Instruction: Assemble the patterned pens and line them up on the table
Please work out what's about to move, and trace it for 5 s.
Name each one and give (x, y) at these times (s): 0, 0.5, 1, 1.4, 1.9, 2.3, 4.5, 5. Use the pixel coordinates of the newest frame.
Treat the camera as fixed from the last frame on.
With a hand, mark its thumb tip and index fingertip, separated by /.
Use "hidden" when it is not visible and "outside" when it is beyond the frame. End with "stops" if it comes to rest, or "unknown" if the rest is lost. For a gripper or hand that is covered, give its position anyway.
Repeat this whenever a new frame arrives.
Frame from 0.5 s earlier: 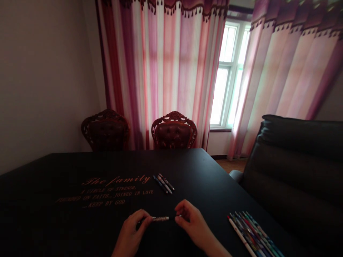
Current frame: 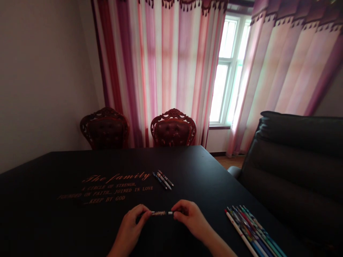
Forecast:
patterned pen barrel: (156, 213) (150, 211) (152, 215) (137, 218) stops
black rubber pen grip: (175, 213) (188, 205) (175, 215) (177, 213) (170, 214) (164, 224) hidden (161, 226)
white pen tip tube: (170, 213) (182, 207) (169, 217) (172, 215) (164, 215) (160, 226) hidden hidden
thin ink refill: hidden (173, 210) (159, 218) (160, 220) (159, 216) hidden hidden hidden
left hand: (152, 210)/(151, 218) (143, 213)/(149, 212) (148, 217)/(150, 216) (150, 223)/(153, 224) (157, 218)/(161, 213) (160, 226)/(166, 221) unknown
right hand: (175, 214)/(173, 211) (186, 206)/(183, 205) (178, 219)/(174, 214) (180, 214)/(176, 212) (173, 217)/(172, 212) (168, 227)/(168, 221) unknown

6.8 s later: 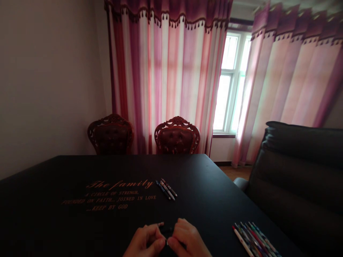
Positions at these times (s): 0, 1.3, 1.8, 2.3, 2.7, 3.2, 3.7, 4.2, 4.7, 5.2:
black rubber pen grip: (166, 241) (161, 233) (155, 235) (156, 241) (156, 241) (154, 240) (161, 224) (163, 230) (165, 236) (165, 238)
white pen tip tube: (167, 243) (169, 233) (184, 226) (182, 240) (182, 240) (181, 240) (173, 222) (174, 226) (173, 232) (172, 236)
left hand: (166, 240)/(161, 250) (162, 227)/(157, 243) (160, 232)/(160, 227) (133, 204)/(138, 207) (145, 214)/(143, 217) (154, 237)/(157, 235) (160, 227)/(159, 229) (163, 232)/(162, 233) (165, 239)/(163, 241) (164, 243)/(163, 242)
right hand: (169, 239)/(176, 251) (170, 235)/(172, 242) (187, 227)/(190, 227) (209, 194)/(206, 205) (211, 195)/(210, 202) (189, 242)/(187, 235) (179, 229)/(180, 228) (180, 225)/(180, 225) (177, 232)/(180, 231) (175, 237)/(177, 235)

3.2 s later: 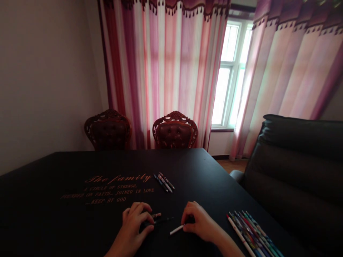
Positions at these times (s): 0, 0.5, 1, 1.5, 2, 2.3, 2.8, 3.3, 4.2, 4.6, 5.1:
black rubber pen grip: (151, 229) (157, 215) (159, 220) (161, 225) (162, 228) (162, 227) (162, 217) (161, 220) (166, 223) (166, 227) (166, 232)
white pen tip tube: (177, 229) (169, 213) (170, 216) (169, 222) (168, 226) (167, 227) (170, 215) (169, 220) (171, 221) (171, 225) (168, 221)
left hand: (152, 226)/(154, 225) (156, 217)/(155, 220) (159, 223)/(159, 223) (162, 229)/(160, 230) (160, 232)/(159, 231) (163, 230)/(159, 231) (159, 216)/(157, 220) (160, 221)/(153, 228) (165, 227)/(160, 232) (167, 230)/(161, 235) (168, 233)/(162, 235)
right hand: (185, 230)/(183, 224) (175, 218)/(176, 218) (176, 216)/(176, 215) (173, 221)/(176, 220) (171, 227)/(173, 225) (169, 228)/(172, 225) (171, 218)/(174, 216) (171, 222)/(175, 222) (172, 222)/(176, 221) (171, 226)/(174, 225) (169, 233)/(172, 231)

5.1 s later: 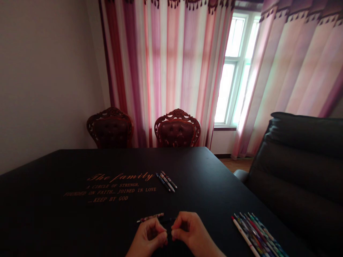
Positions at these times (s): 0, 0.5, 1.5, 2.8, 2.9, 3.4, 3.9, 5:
patterned pen barrel: (151, 217) (151, 217) (151, 217) (156, 218) (155, 217) (156, 216) (166, 220) (163, 221)
black rubber pen grip: (169, 234) (174, 218) (187, 206) (187, 204) (188, 204) (185, 207) (180, 213) (179, 218)
white pen tip tube: (171, 223) (168, 220) (182, 207) (182, 204) (183, 204) (181, 208) hidden hidden
thin ink refill: hidden (161, 222) (172, 210) (173, 204) (174, 204) (170, 210) hidden hidden
left hand: (171, 236)/(165, 237) (161, 224)/(161, 223) (154, 218)/(154, 223) (148, 222)/(153, 218) (149, 220)/(151, 218) (151, 218)/(153, 217) (158, 225)/(159, 224) (158, 224)/(158, 224)
right hand: (172, 235)/(175, 232) (178, 218)/(178, 214) (189, 206)/(189, 205) (190, 206)/(189, 204) (191, 206)/(191, 204) (189, 209)/(188, 207) (183, 215)/(183, 210) (183, 204)/(185, 230)

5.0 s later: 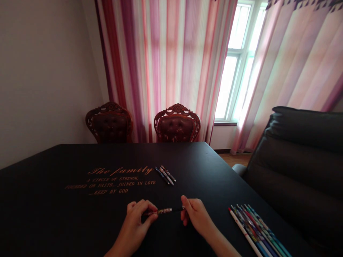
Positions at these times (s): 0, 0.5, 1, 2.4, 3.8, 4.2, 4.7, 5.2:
patterned pen barrel: (160, 211) (159, 210) (159, 209) (159, 209) (158, 208) (158, 208) (158, 208) (158, 200)
black rubber pen grip: (177, 209) (175, 208) (174, 207) (175, 206) (173, 207) (173, 206) (173, 207) (175, 201)
left hand: (157, 215)/(157, 215) (156, 214)/(156, 213) (156, 211)/(155, 212) (157, 206)/(154, 214) (156, 209)/(154, 210) (156, 210)/(154, 210) (157, 211)/(154, 206) (144, 194)/(149, 195)
right hand: (181, 196)/(183, 220) (179, 201)/(183, 218) (179, 207)/(178, 207) (179, 206)/(179, 205) (178, 205)/(180, 211) (177, 205)/(177, 214) (178, 203)/(179, 215) (179, 203)/(179, 207)

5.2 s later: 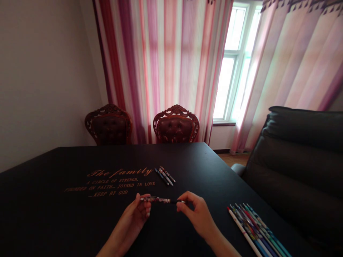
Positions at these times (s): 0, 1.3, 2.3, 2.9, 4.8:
patterned pen barrel: (157, 200) (189, 194) (226, 212) stops
black rubber pen grip: (174, 201) (204, 208) hidden hidden hidden
blue-grey patterned pen: (166, 177) (166, 177) (166, 177) (164, 177) (163, 213)
left hand: (143, 195)/(148, 196) (144, 197)/(151, 198) (147, 200)/(154, 203) (148, 201)/(157, 208) (157, 209)/(157, 214)
right hand: (178, 203)/(179, 206) (210, 212)/(205, 214) unknown

